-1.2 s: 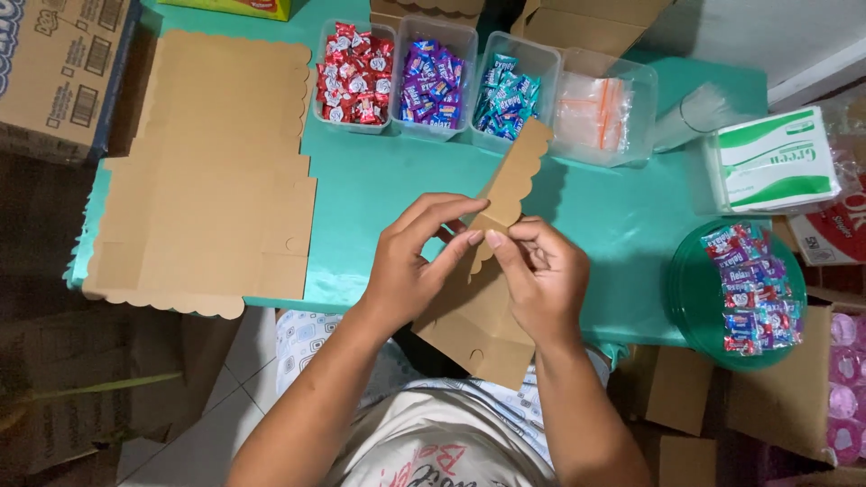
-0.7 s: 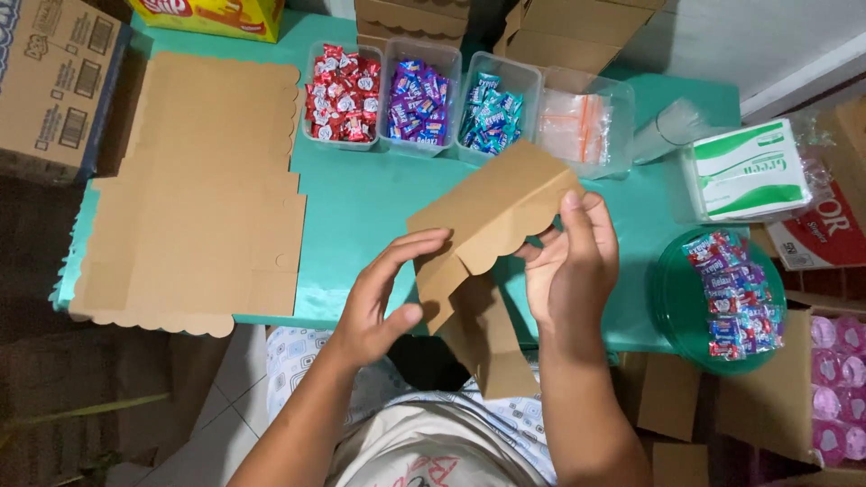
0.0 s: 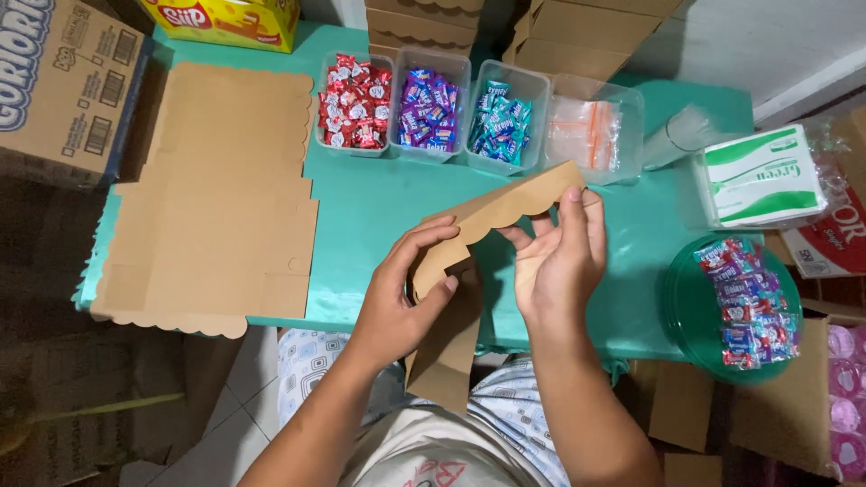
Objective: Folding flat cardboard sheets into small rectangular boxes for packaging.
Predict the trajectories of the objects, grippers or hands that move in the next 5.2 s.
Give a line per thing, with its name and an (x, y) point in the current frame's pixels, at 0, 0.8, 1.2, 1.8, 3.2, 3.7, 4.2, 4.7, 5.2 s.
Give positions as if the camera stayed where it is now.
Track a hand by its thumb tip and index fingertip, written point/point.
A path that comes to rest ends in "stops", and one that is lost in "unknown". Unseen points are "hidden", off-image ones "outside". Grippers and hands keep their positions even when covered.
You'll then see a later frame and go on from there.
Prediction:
brown cardboard box with scalloped lid: (467, 257) (480, 257) (472, 251) (476, 244) (488, 229) (484, 239) (499, 273) (512, 279) (514, 280)
left hand: (457, 278)/(459, 228) (420, 304)/(448, 227) (431, 266)/(423, 228) (415, 258)/(429, 228) (402, 269)/(405, 269) (419, 243)/(424, 249) (434, 263)/(438, 268) (446, 271)/(437, 274) (446, 269)/(438, 277)
right hand: (577, 189)/(565, 191) (473, 244)/(501, 188) (447, 266)/(466, 214) (517, 234)/(542, 189) (442, 246)/(446, 245) (476, 245)/(471, 236) (473, 277)/(480, 254) (489, 292)/(504, 254) (492, 290)/(504, 250)

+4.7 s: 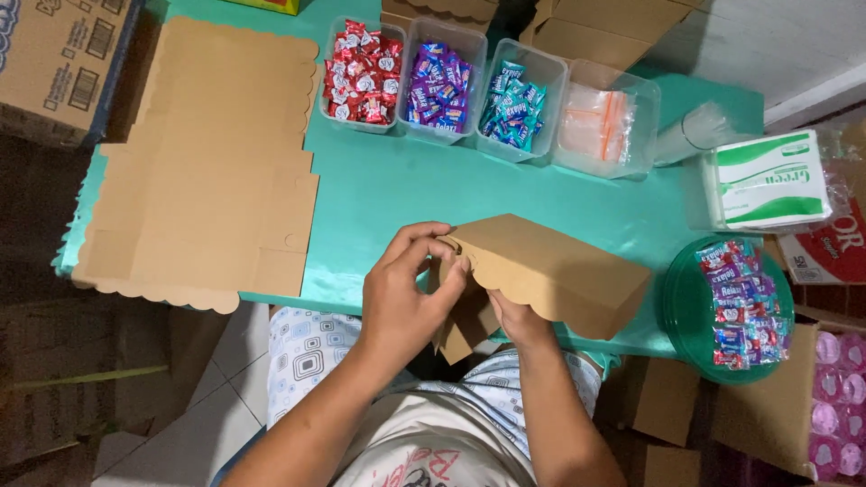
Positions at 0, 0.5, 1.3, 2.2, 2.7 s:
left hand: (460, 263)/(450, 265) (461, 261)/(452, 268) (469, 266)/(474, 237) (459, 287)/(469, 247) (460, 288)/(468, 259)
right hand: (492, 284)/(510, 246) (495, 282)/(510, 242) (494, 279)/(509, 241) (490, 274)/(490, 238) (499, 288)/(502, 257)

